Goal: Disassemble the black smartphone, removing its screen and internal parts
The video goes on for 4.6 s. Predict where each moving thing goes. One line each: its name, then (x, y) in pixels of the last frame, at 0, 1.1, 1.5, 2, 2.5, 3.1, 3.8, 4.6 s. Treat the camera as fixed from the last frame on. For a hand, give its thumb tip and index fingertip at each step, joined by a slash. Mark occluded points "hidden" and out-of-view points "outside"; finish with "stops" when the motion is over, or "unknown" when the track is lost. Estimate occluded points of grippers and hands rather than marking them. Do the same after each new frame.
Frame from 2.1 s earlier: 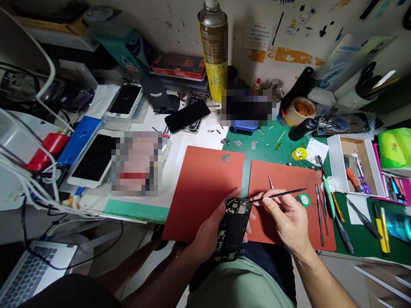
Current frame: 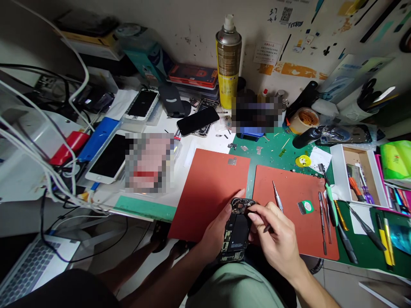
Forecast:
opened black smartphone: (237, 229) (239, 231) (240, 231) (241, 231) (239, 231) (213, 220) (212, 219) (220, 223)
black spudger pry tool: (266, 228) (266, 233) (266, 230) hidden hidden (233, 163) (222, 163) (266, 250)
phone camera module: (248, 206) (250, 210) (251, 210) (254, 211) (257, 214) (235, 162) stops
left hand: (238, 205)/(244, 191) (230, 208)/(241, 195) (231, 208)/(240, 194) (233, 209)/(242, 195) (229, 208)/(238, 194) (196, 198)/(206, 182) (195, 197)/(205, 183) (208, 199)/(214, 183)
right hand: (257, 216)/(248, 211) (263, 218)/(256, 208) (262, 215)/(256, 210) (253, 215)/(256, 213) (256, 215)/(259, 210) (237, 166)/(236, 162) (232, 165)/(230, 161) (255, 240)/(250, 243)

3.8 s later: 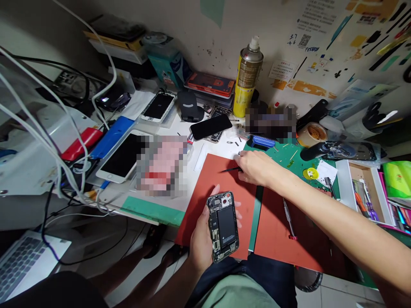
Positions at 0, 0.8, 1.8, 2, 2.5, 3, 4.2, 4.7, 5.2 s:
opened black smartphone: (223, 226) (232, 231) (256, 250) (255, 250) (254, 246) (251, 245) (258, 248) (261, 245) (261, 252)
black spudger pry tool: (234, 169) (283, 261) (289, 271) (287, 272) (285, 261) (287, 240) (304, 220) stops
left hand: (209, 203)/(216, 188) (223, 206)/(224, 189) (255, 237)/(260, 227) (256, 236)/(259, 224) (256, 231)/(257, 220) (253, 230)/(252, 218) (253, 233)/(263, 223) (255, 228)/(270, 222) (261, 232)/(265, 222)
right hand: (243, 172)/(241, 168) (270, 251)/(263, 254) (269, 267)/(255, 259) (268, 268)/(255, 260) (274, 263)/(265, 253) (287, 253)/(279, 253) (288, 257)/(284, 256) (280, 251)/(274, 247) (274, 240)/(268, 229)

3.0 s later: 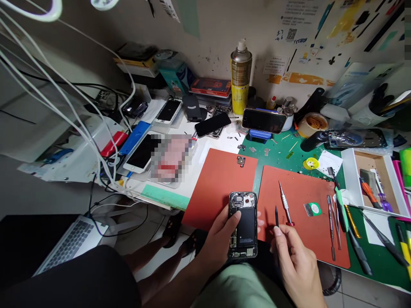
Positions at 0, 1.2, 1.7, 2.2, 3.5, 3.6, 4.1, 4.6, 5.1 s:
opened black smartphone: (243, 225) (247, 225) (251, 223) (250, 229) stops
black spudger pry tool: (277, 222) (296, 205) stops
left hand: (243, 210)/(247, 203) (242, 212)/(256, 206) (244, 208)/(261, 206) (250, 211)/(257, 206) (252, 213)/(253, 220) (253, 213)/(257, 217) (252, 215)/(253, 213) (245, 211)/(251, 212) (247, 209)/(255, 212)
right hand: (277, 234)/(272, 236) (276, 235)/(274, 236) (268, 230)/(262, 225) (263, 220)/(255, 209) (267, 226)/(256, 214) (267, 225)/(258, 212) (265, 223)/(255, 214) (257, 230)/(250, 214) (263, 228)/(254, 213)

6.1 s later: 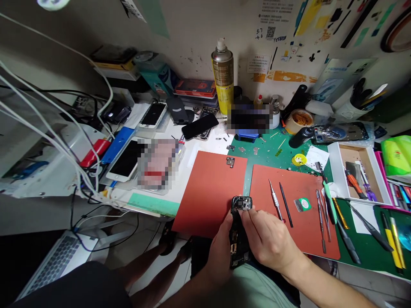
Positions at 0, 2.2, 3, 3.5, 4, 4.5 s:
opened black smartphone: (240, 231) (223, 196) stops
roll of amber tape: hidden hidden (315, 197) (278, 243) (285, 264) (288, 269)

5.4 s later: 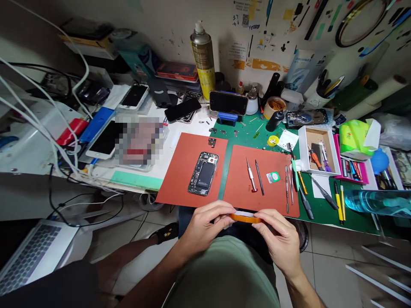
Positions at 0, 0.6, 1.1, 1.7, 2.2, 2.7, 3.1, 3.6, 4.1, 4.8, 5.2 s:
roll of amber tape: (245, 216) (243, 220) (239, 220) (238, 221) (239, 219) (238, 220) (237, 218) (238, 219) (233, 210) (236, 206) (237, 206)
left hand: (232, 217)/(237, 216) (231, 217)/(236, 216) (230, 218)/(235, 219) (230, 219)/(234, 220) (228, 221)/(233, 221) (227, 224)/(234, 223) (227, 224)/(234, 222) (227, 225)/(235, 223) (236, 229)/(242, 229) (239, 227)/(246, 226) (240, 227)/(246, 227)
right hand: (256, 221)/(252, 218) (249, 227)/(248, 224) (254, 223)/(247, 226) (257, 224)/(245, 225) (252, 218)/(243, 223) (248, 219)/(244, 225) (248, 218)/(243, 222) (248, 218)/(244, 223) (260, 218)/(253, 214) (260, 219)/(249, 221) (260, 219)/(249, 221)

